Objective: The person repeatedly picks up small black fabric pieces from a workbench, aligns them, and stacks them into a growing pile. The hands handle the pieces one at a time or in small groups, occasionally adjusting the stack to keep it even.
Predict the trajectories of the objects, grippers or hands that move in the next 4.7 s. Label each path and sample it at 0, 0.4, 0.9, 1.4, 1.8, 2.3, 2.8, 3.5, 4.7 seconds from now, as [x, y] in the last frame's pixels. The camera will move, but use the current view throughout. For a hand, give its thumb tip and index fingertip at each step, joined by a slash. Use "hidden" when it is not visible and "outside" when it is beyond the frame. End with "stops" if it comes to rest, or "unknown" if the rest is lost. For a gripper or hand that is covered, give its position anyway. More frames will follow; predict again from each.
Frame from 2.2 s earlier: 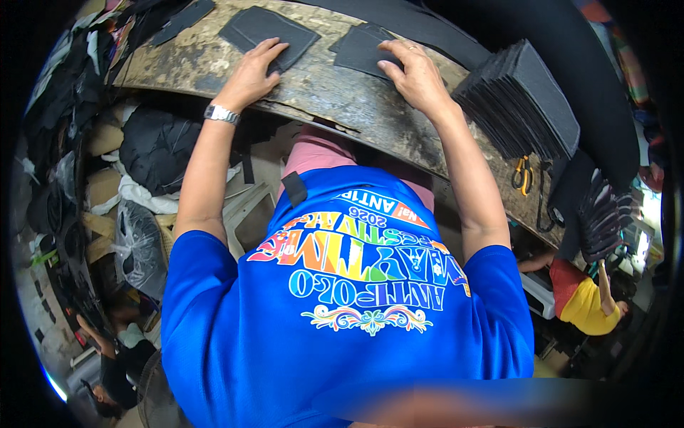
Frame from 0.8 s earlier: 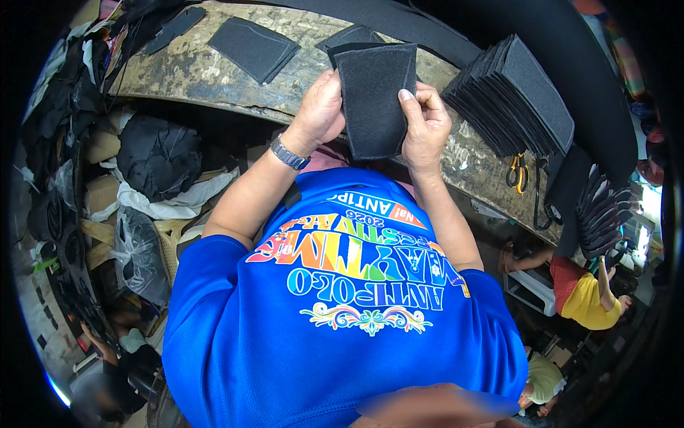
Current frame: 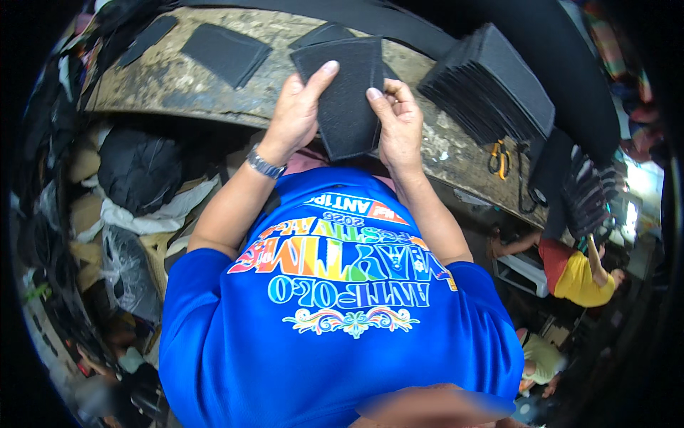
black fabric piece: [347, 96] [525, 74] [514, 74] [519, 73] [519, 73] [519, 73] [519, 73] [519, 73] hidden
black fabric piece: [323, 35] [323, 35] [323, 35] [323, 35] [341, 61] [355, 36] [342, 101] [335, 106] [518, 76]
black fabric piece: [224, 52] [224, 52] [224, 52] [224, 52] [218, 47] [254, 50] [296, 57] hidden hidden
left hand: [331, 67]/[344, 60] [322, 75]/[335, 63] [257, 78]/[262, 65] [244, 77]/[243, 55] [237, 68]/[239, 52] [253, 44]/[254, 38] [303, 55]/[334, 48] [328, 65]/[338, 54] [284, 79]/[295, 69]
right hand: [372, 87]/[378, 78] [551, 58]/[543, 45] [519, 56]/[522, 43] [364, 55]/[374, 40] [366, 60]/[372, 48] [391, 50]/[389, 35] [365, 90]/[374, 100] [361, 90]/[371, 106] [527, 64]/[525, 53]

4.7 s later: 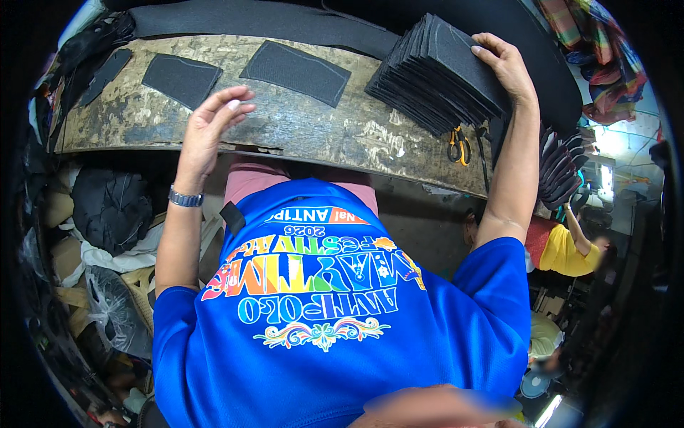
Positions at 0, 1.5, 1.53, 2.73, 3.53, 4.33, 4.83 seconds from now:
black fabric piece: [296, 72] [284, 73] [285, 76] [299, 110] [358, 85] [471, 61] [469, 60]
black fabric piece: [182, 79] [179, 72] [182, 71] [251, 83] hidden hidden hidden
left hand: [233, 102]/[243, 90] [196, 95]/[201, 76] [200, 92]/[203, 77] [269, 73]/[297, 67] [319, 38]/[327, 23] [442, 41]/outside [439, 68]/[443, 29]
right hand: [474, 48]/[471, 39] [303, 71]/[302, 57] [304, 74]/[301, 60] [328, 110]/[321, 97] [407, 122]/[414, 88] [498, 66]/[506, 53] [488, 70]/[496, 57]

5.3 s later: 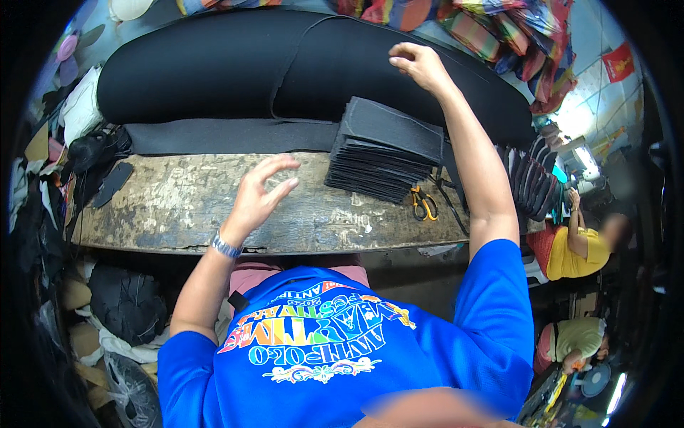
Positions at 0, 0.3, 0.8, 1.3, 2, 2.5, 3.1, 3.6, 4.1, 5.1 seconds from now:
tall stack of black fabric pieces: [385, 150] [385, 150] [385, 150] [385, 150] [385, 150] [385, 150] [382, 162] [385, 159] [275, 167] [212, 193]
long black fabric strip: hidden hidden hidden [259, 188] [208, 195] [237, 176] stops
left hand: [295, 184]/[296, 165] [248, 238]/[249, 226] [192, 202]/[217, 191] [213, 229]/[233, 212] [158, 227]/[153, 225] [264, 198]/[263, 183] [340, 146]/[339, 169] [342, 163]/[353, 161] [195, 135]/[220, 137] [185, 205]/[195, 218]
right hand: [391, 61]/[390, 56] [333, 26]/[327, 21] [213, 117]/[205, 111] [229, 252]/[228, 247] [259, 171]/[244, 152] [420, 119]/[415, 102] [423, 138]/[418, 122] [444, 155]/[437, 137] [311, 149]/[317, 107] [207, 165]/[230, 120]

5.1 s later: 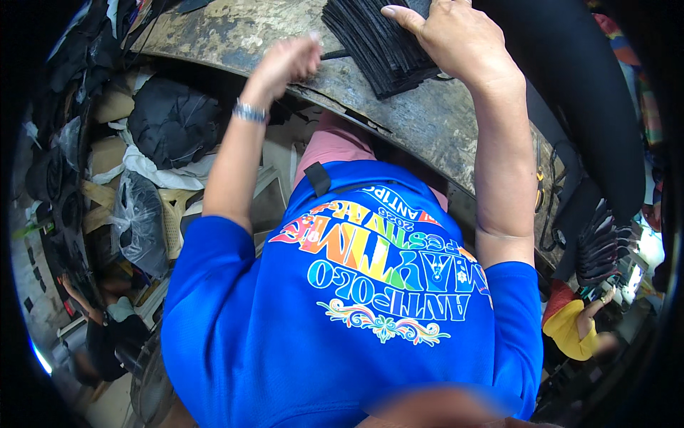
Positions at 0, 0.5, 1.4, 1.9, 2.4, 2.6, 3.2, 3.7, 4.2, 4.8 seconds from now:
tall stack of black fabric pieces: [383, 43] [400, 35] stops
long black fabric strip: [335, 55] [307, 59] [322, 42] outside [469, 68] [452, 57] outside outside outside outside
left hand: [316, 38]/[318, 57] [269, 94]/[293, 99] [293, 18]/[307, 9] outside outside outside outside outside outside outside
right hand: [401, 11]/outside [390, 16]/outside [378, 18]/outside [379, 15]/outside [455, 4]/outside [446, 64]/[462, 58] outside outside outside outside

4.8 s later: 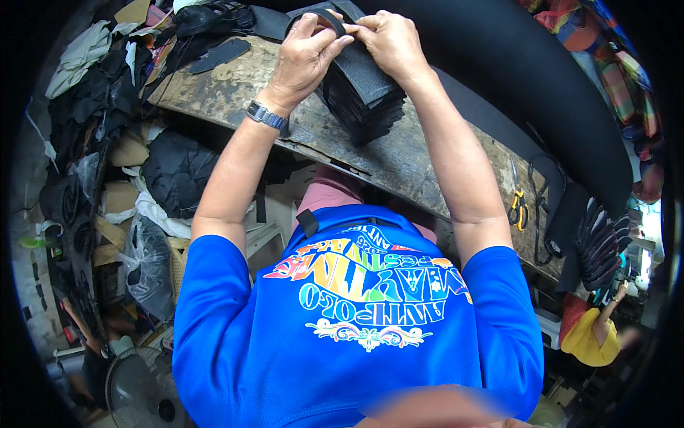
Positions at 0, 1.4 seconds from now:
long black fabric strip: [333, 21] [335, 49]

